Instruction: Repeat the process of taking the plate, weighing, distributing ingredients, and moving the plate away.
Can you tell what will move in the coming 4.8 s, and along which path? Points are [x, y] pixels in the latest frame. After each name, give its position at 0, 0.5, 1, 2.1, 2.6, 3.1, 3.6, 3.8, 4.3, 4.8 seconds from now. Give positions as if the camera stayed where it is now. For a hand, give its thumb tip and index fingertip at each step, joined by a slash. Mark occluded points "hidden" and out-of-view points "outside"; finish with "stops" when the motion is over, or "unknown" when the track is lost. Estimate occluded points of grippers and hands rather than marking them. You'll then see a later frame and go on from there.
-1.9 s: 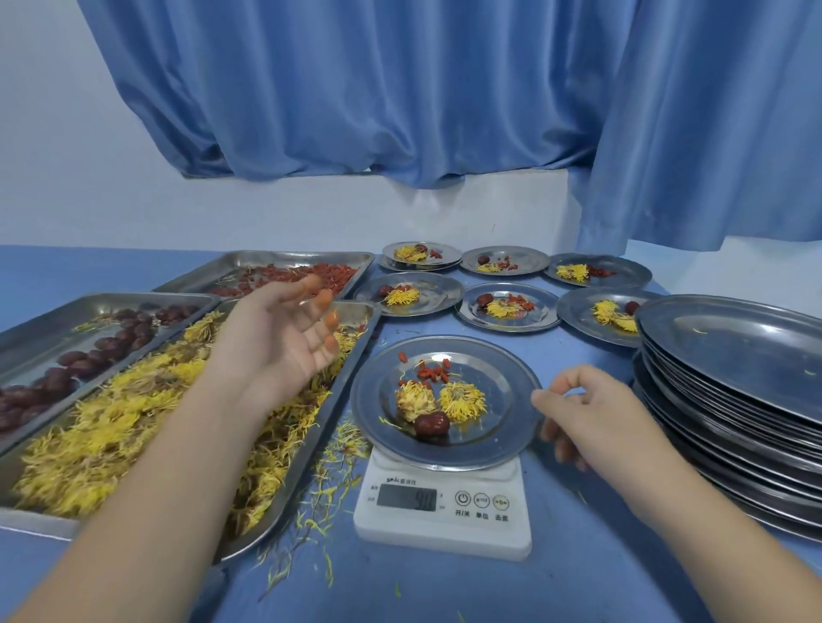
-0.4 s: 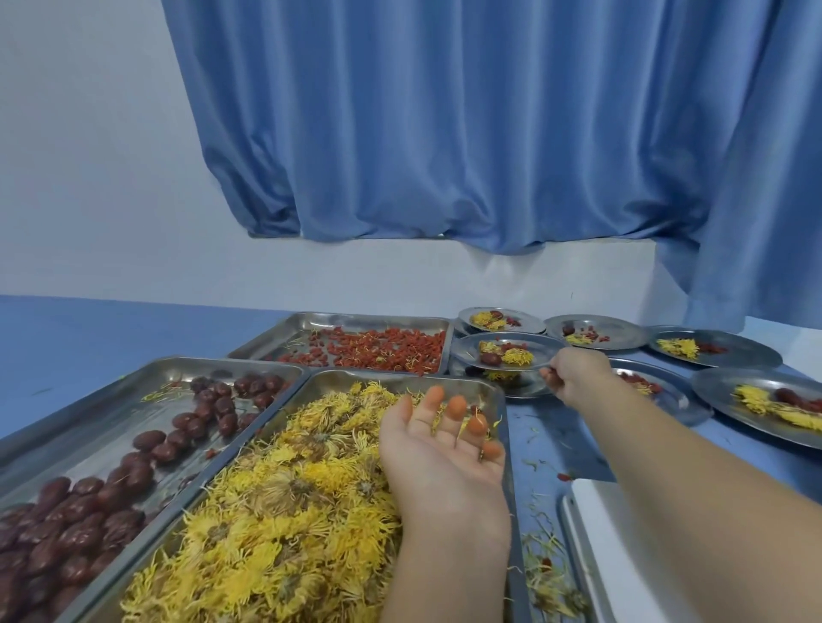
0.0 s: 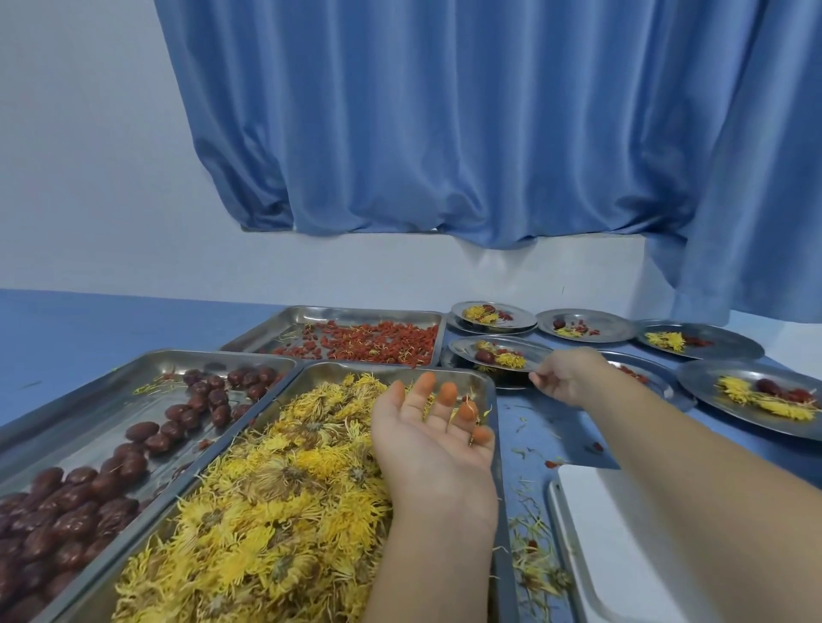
round steel plate: outside outside outside outside outside [689, 519] [675, 520] stops
left hand: [406, 381]/[440, 373] [455, 360]/[485, 364] [616, 384]/[656, 405] [631, 417]/[672, 433] [582, 411]/[606, 412] [501, 399]/[521, 392] [507, 399]/[525, 390] [513, 401]/[530, 392] [522, 400]/[544, 399] [527, 401]/[553, 398]
right hand: [535, 375]/[536, 363] [573, 366]/[571, 362] outside outside outside outside outside outside outside outside

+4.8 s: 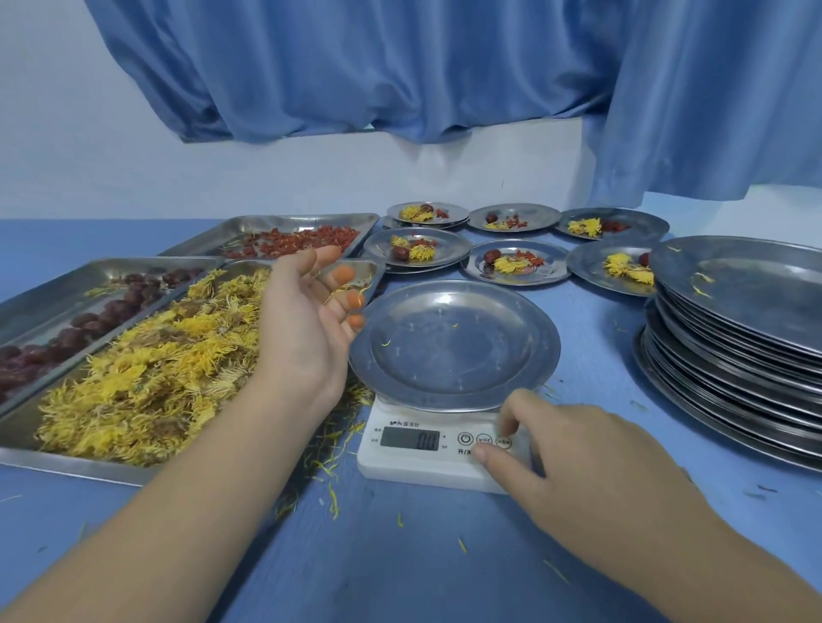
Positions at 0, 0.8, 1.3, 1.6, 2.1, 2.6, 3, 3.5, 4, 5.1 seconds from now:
yellow dried chrysanthemum flower: hidden hidden hidden [205, 308] [415, 337] [432, 333] stops
left hand: [318, 255]/[342, 252] [243, 316]/[249, 304] [211, 298]/[228, 292] [218, 263]/[233, 265] [416, 308]/[435, 312] [398, 303]/[408, 301] [208, 294]/[225, 295] [35, 337]/[74, 335] [90, 348]/[92, 339] [327, 309]/[339, 306]
right hand: [473, 442]/[509, 431] [442, 391]/[497, 435] [477, 387]/[533, 437] [480, 386]/[532, 434] [496, 370]/[553, 418] [473, 384]/[532, 434] [287, 384]/[310, 413] [251, 396]/[263, 399] [253, 394]/[266, 411] [500, 266]/[461, 292]

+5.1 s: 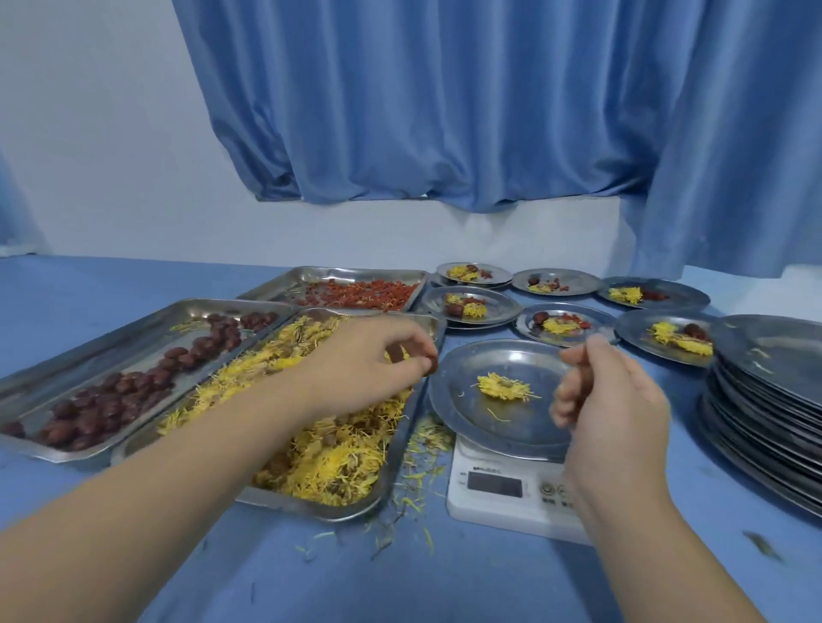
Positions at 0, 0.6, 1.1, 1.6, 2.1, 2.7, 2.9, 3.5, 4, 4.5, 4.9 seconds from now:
dried red date: [414, 352] [488, 393] stops
pinch of red goji berries: hidden hidden hidden hidden hidden hidden hidden [397, 285] [483, 282] [548, 346] [541, 360]
left hand: [427, 361]/[436, 358] [459, 358]/[458, 364] [352, 279]/[357, 285] [388, 304]/[398, 298] [383, 303]/[399, 310] [384, 308]/[394, 318] [389, 304]/[392, 314] [386, 288]/[393, 289] [467, 290]/[475, 286] [537, 343]/[558, 341] [553, 338]/[556, 329]
right hand: [591, 335]/[563, 355] [576, 338]/[554, 359] [507, 272]/[497, 283] [517, 282]/[510, 294] [530, 277]/[522, 285] [529, 278]/[523, 288] [529, 276]/[525, 284] [534, 278]/[529, 284] [559, 250]/[555, 258] [586, 219]/[578, 228] [609, 216]/[602, 238]

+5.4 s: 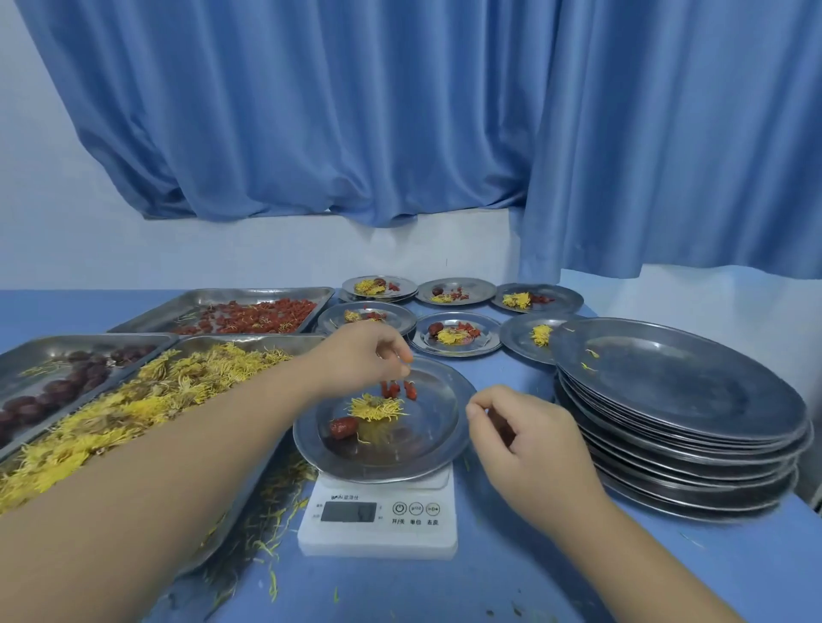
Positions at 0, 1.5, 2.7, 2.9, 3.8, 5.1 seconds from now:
round steel plate: [387, 416] [387, 416] [409, 402] [421, 391] [457, 267] [450, 284]
left hand: [411, 366]/[413, 363] [373, 362]/[384, 350] [313, 346]/[328, 341] [296, 298]/[321, 305] [269, 244]/[308, 250] [247, 262]/[294, 259]
right hand: [473, 412]/[471, 429] [462, 418]/[461, 433] [468, 420]/[478, 436] [478, 408]/[487, 421] [475, 288]/[471, 281] [457, 290]/[454, 288]

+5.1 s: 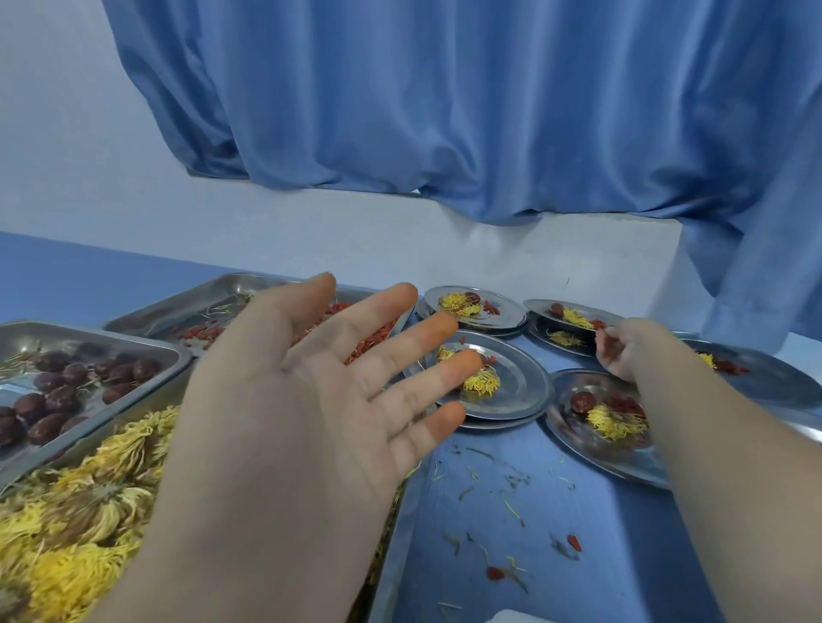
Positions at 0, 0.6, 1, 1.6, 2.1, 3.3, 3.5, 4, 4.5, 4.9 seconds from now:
left hand: [333, 301]/[438, 295] [353, 298]/[437, 285] [567, 396]/[625, 389] unknown
right hand: [602, 334]/[597, 331] [594, 315]/[584, 315] [733, 350]/[714, 351] unknown

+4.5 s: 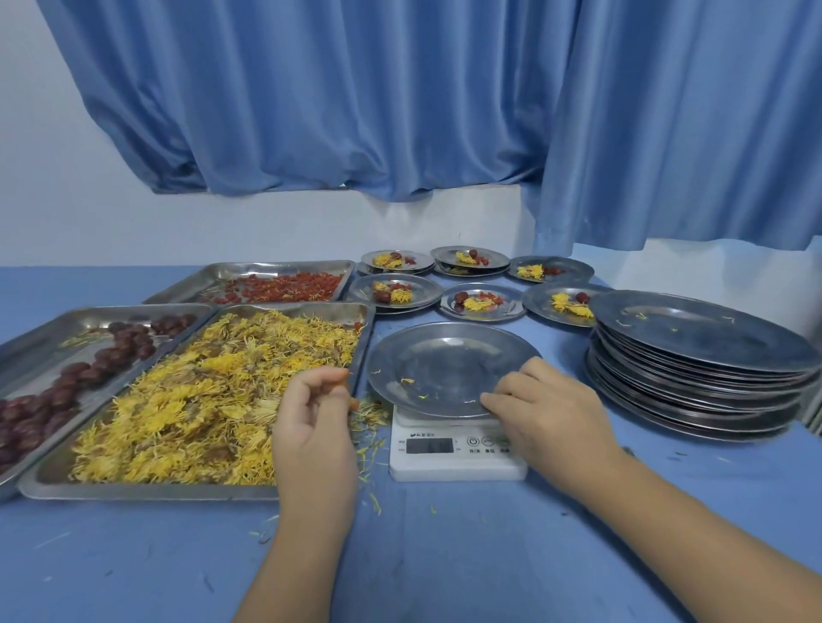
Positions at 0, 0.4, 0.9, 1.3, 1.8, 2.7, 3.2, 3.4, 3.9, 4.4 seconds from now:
left hand: [337, 386]/[351, 374] [342, 388]/[357, 378] [349, 391]/[365, 378] [354, 391]/[369, 377] [357, 391]/[371, 378] [364, 394]/[375, 376] [266, 418]/[298, 397] [276, 400]/[290, 383] [278, 350]/[285, 329] [307, 384]/[311, 369]
right hand: [519, 412]/[498, 408] [501, 451]/[507, 453] [499, 475]/[501, 442] [494, 466]/[504, 451] [491, 461]/[505, 451] [475, 362]/[508, 388] [458, 395]/[497, 406] [463, 395]/[504, 402] stops

